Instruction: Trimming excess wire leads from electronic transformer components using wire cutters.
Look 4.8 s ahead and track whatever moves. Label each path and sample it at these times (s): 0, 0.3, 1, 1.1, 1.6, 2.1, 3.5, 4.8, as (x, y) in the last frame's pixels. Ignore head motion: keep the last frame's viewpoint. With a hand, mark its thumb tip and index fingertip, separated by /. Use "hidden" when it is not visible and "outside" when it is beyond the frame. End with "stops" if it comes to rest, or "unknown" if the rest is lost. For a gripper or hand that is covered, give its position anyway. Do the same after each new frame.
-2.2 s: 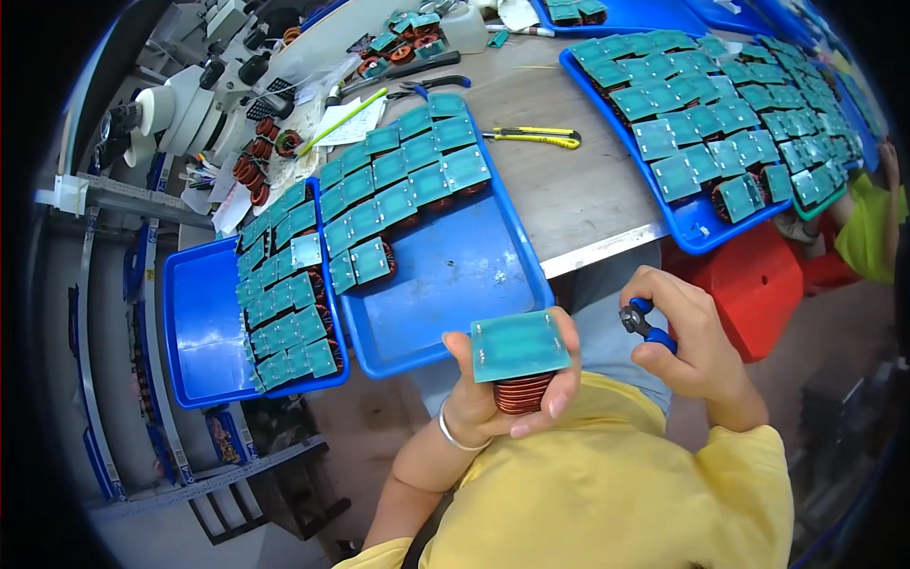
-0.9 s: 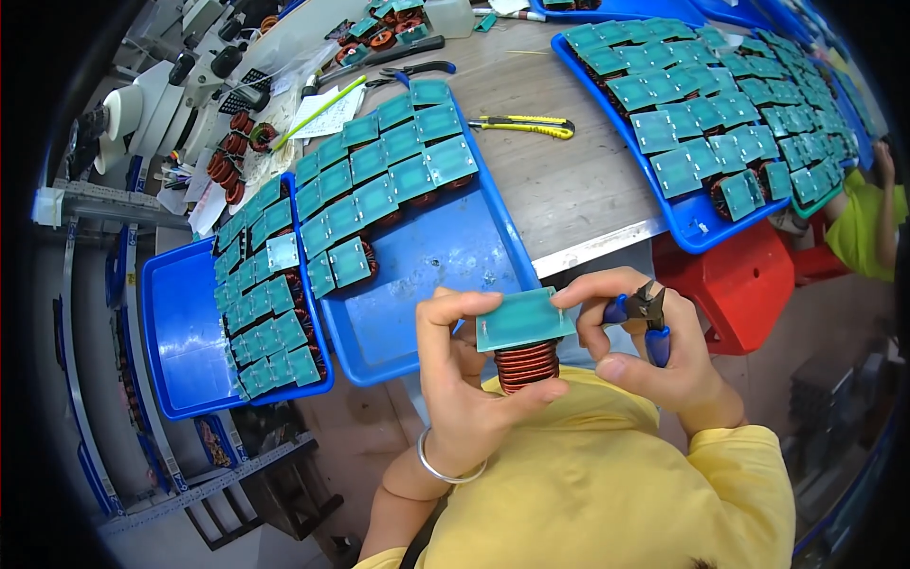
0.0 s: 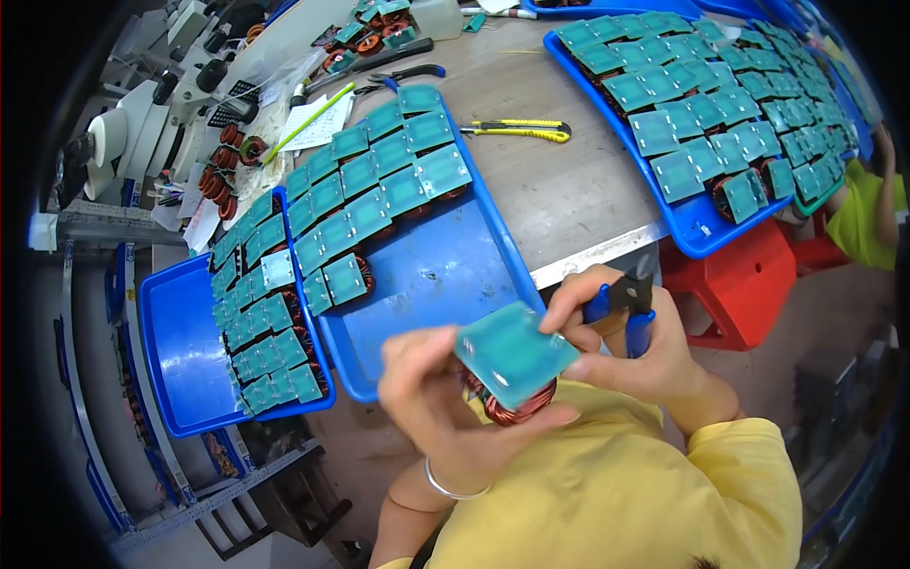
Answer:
blue-handled wire cutters: (627, 299) (633, 291) (627, 235) (617, 227) (648, 242) (650, 253) (583, 266) (583, 293)
copper coil transformer with green board: (513, 363) (513, 326) (369, 246) (294, 206) (246, 176) (253, 173) stops
copper coil transformer with green board: (347, 279) (347, 279) (347, 279) (347, 279) (347, 279) (347, 279) (484, 330) (521, 356)
left hand: (578, 406)/(440, 322) (453, 350)/(506, 280) (361, 258)/(350, 216) (313, 212)/(280, 191) (266, 177)/(236, 174) (293, 140)/(292, 137) (443, 365)/(465, 266) (510, 401)/(527, 329)
right hand: (560, 382)/(541, 318) (550, 351)/(546, 284) (589, 254)/(585, 220) (589, 241)/(588, 215) (608, 239)/(609, 227) (611, 251)/(610, 238) (526, 332)/(508, 253) (526, 373)/(544, 304)

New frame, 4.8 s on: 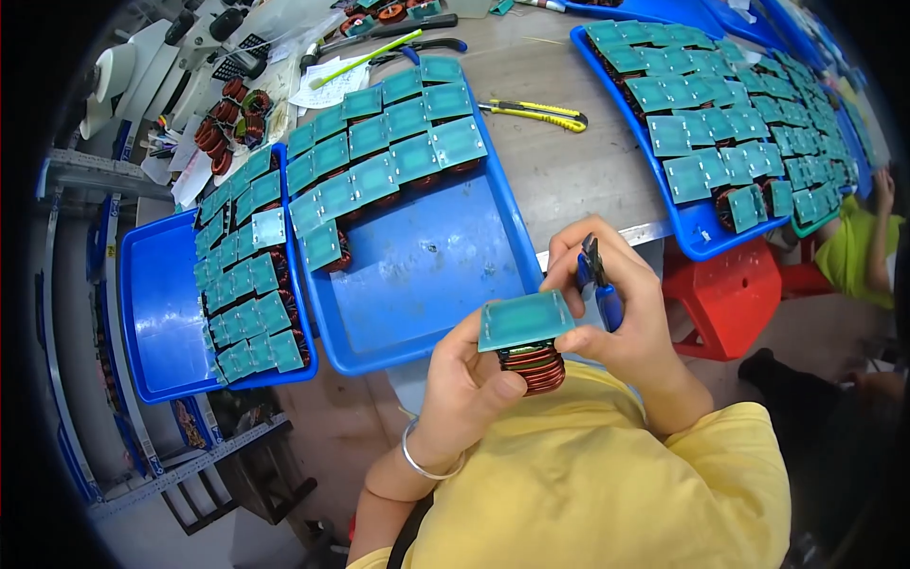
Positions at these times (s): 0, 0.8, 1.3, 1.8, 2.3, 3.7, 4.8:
blue-handled wire cutters: (596, 276) (623, 287) (580, 354) (593, 377) (630, 372) (720, 366) (766, 197)
copper coil transformer with green board: (526, 336) (513, 334) (474, 339) (495, 361) (545, 348) (555, 371) (708, 218)
left hand: (518, 381)/(531, 310) (509, 380)/(482, 293) (534, 393)/(470, 290) (562, 400)/(491, 306) (607, 393)/(577, 307) (591, 458)/(620, 373) (368, 263)/(348, 225)
right hand: (533, 353)/(553, 284) (550, 335)/(566, 285) (560, 402)/(587, 320) (580, 419)/(626, 338) (610, 404)/(657, 344) (644, 435)/(686, 362) (758, 206)/(774, 192)

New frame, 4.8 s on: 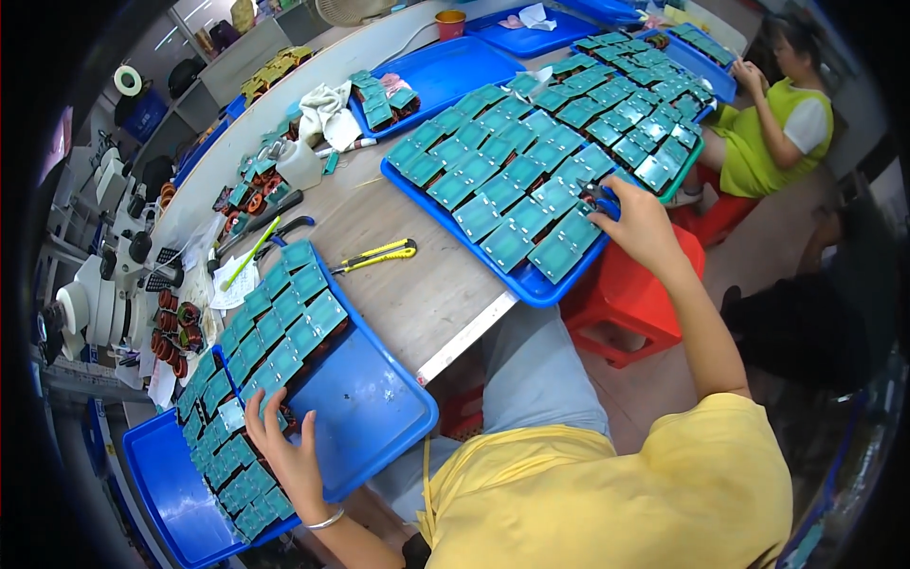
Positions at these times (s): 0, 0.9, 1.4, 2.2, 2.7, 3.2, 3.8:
blue-handled wire cutters: (601, 199) (566, 243) (580, 232) (441, 379) (444, 393) (364, 252) (435, 360)
yellow utility knife: (378, 255) (378, 255) (378, 255) (378, 255) (378, 255) (351, 265) (419, 390)
copper coil transformer with green board: (557, 255) (560, 254) (573, 238) (561, 243) stops
copper coil transformer with green board: (276, 418) (275, 420) (279, 431) (393, 457) (378, 457) (347, 440) (342, 462)
left hand: (309, 422)/(281, 399) (306, 436)/(273, 413) (305, 436)/(262, 416) (388, 468)/(401, 414) (402, 492)/(396, 415) (356, 447)/(359, 402) (404, 469)/(351, 422)
right hand: (598, 211)/(607, 188) (568, 263)/(567, 231) (577, 244)/(576, 212) (432, 447)/(426, 395) (425, 475)/(418, 402) (379, 265)/(380, 247) (424, 400)/(401, 354)

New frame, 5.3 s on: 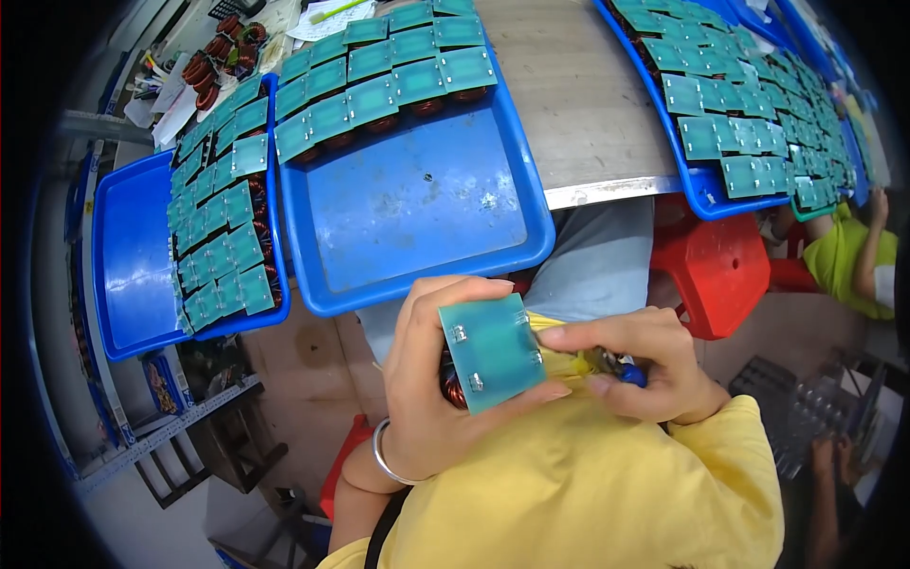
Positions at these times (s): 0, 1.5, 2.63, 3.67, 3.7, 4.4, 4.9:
blue-handled wire cutters: (620, 368) (620, 343) (629, 190) (639, 155) (637, 153) (615, 145) (614, 132)
yellow utility knife: (586, 358) (588, 348) (624, 236) (636, 198) (633, 196) (609, 194) (605, 183)
copper coil transformer with green board: (489, 353) (448, 322) (209, 300) (178, 180) (172, 181) (164, 179) (164, 179)
copper coil transformer with green board: (373, 100) (373, 100) (373, 100) (373, 100) (373, 100) (370, 118) (465, 173)
left hand: (560, 382)/(499, 289) (338, 322)/(514, 303) (214, 302)/(192, 282) (182, 187)/(165, 172) (177, 190)/(157, 176) (382, 149)/(358, 90) (447, 221)/(439, 131)
right hand: (598, 383)/(550, 336) (596, 377)/(541, 320) (614, 210)/(586, 161) (625, 157)/(609, 122) (623, 156)/(606, 121) (600, 159)/(580, 121) (594, 145)/(579, 97)

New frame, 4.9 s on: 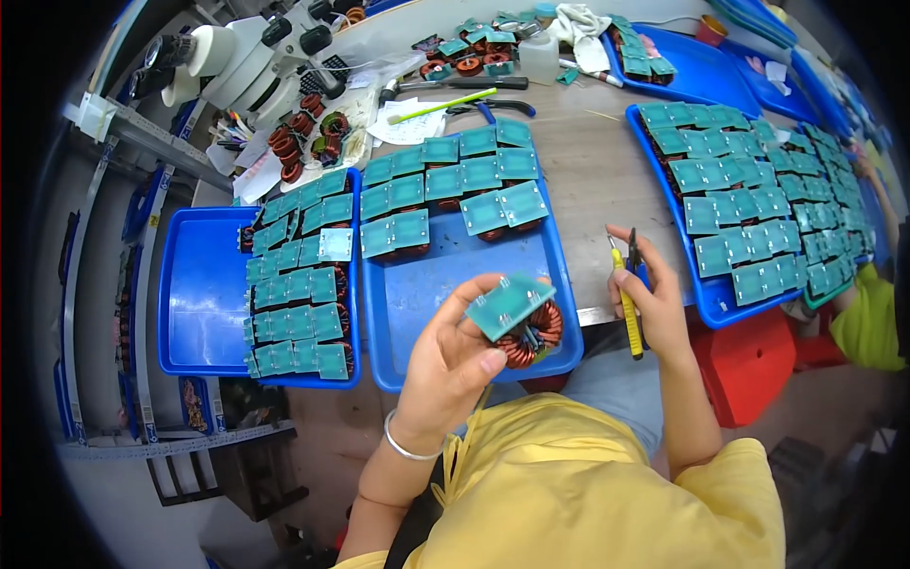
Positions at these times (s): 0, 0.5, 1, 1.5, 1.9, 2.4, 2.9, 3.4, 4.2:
blue-handled wire cutters: (636, 262) (653, 291) (644, 303) (597, 235) (613, 283) (602, 413) (609, 439) (646, 440) (684, 448)
yellow utility knife: (627, 303) (632, 323) (625, 335) (604, 300) (590, 279) stops
copper coil transformer with green board: (516, 316) (534, 349) (516, 357) (533, 351) (508, 361) (534, 388) (555, 413) (615, 419) (648, 462)
left hand: (502, 352)/(499, 273) (512, 377)/(521, 302) (540, 398)/(533, 309) (517, 378)/(533, 308) (551, 398)/(519, 314) (576, 440)/(531, 331) (589, 465)/(563, 357) (632, 471)/(627, 372) (645, 507)/(665, 418)
right hand: (618, 274)/(610, 230) (613, 323)/(614, 244) (606, 336)/(604, 264) (598, 251)/(590, 208) (605, 298)/(605, 254) (605, 431)/(606, 366) (606, 461)/(622, 406) (624, 467)/(658, 413) (664, 471)/(711, 428)

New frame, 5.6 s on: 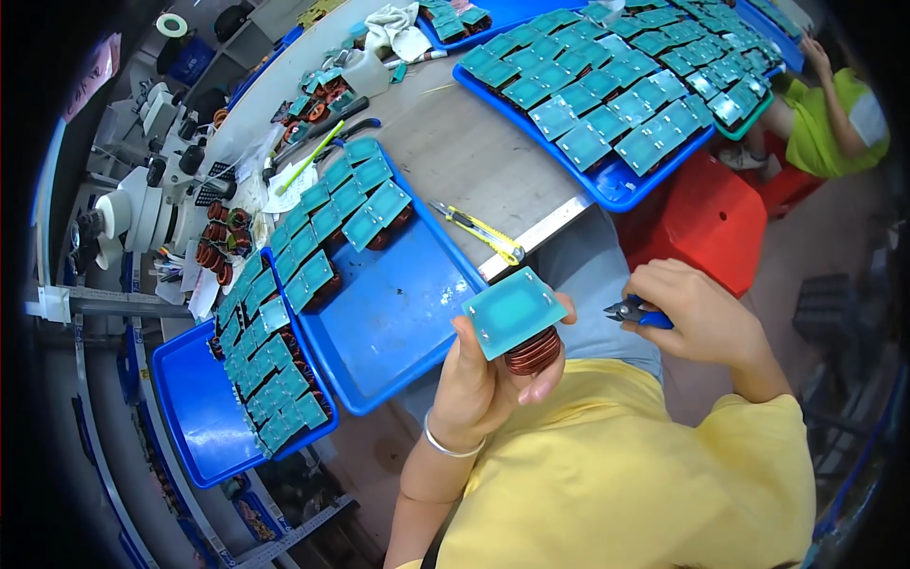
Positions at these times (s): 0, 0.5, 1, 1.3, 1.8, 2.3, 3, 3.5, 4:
blue-handled wire cutters: (636, 313) (606, 301) (600, 290) (590, 289) (580, 295) (586, 292) (626, 272) (616, 179) (612, 179)
copper coil transformer with green board: (516, 320) (492, 324) (484, 309) (499, 311) (511, 339) (526, 329) (591, 255) (608, 170) (603, 169)
left hand: (443, 308)/(554, 290) (434, 284)/(545, 286) (414, 283)/(534, 279) (514, 351)/(471, 273) (562, 415)/(479, 299) (581, 389)/(499, 294) (608, 295)/(560, 208) (539, 260)/(525, 218) (485, 323)/(462, 273)
right hand: (633, 323)/(640, 294) (595, 334)/(608, 286) (587, 327)/(601, 272) (583, 324)/(602, 261) (576, 325)/(600, 262) (583, 326)/(604, 265) (605, 293)/(621, 251) (612, 201)/(630, 170) (611, 206)/(624, 165)

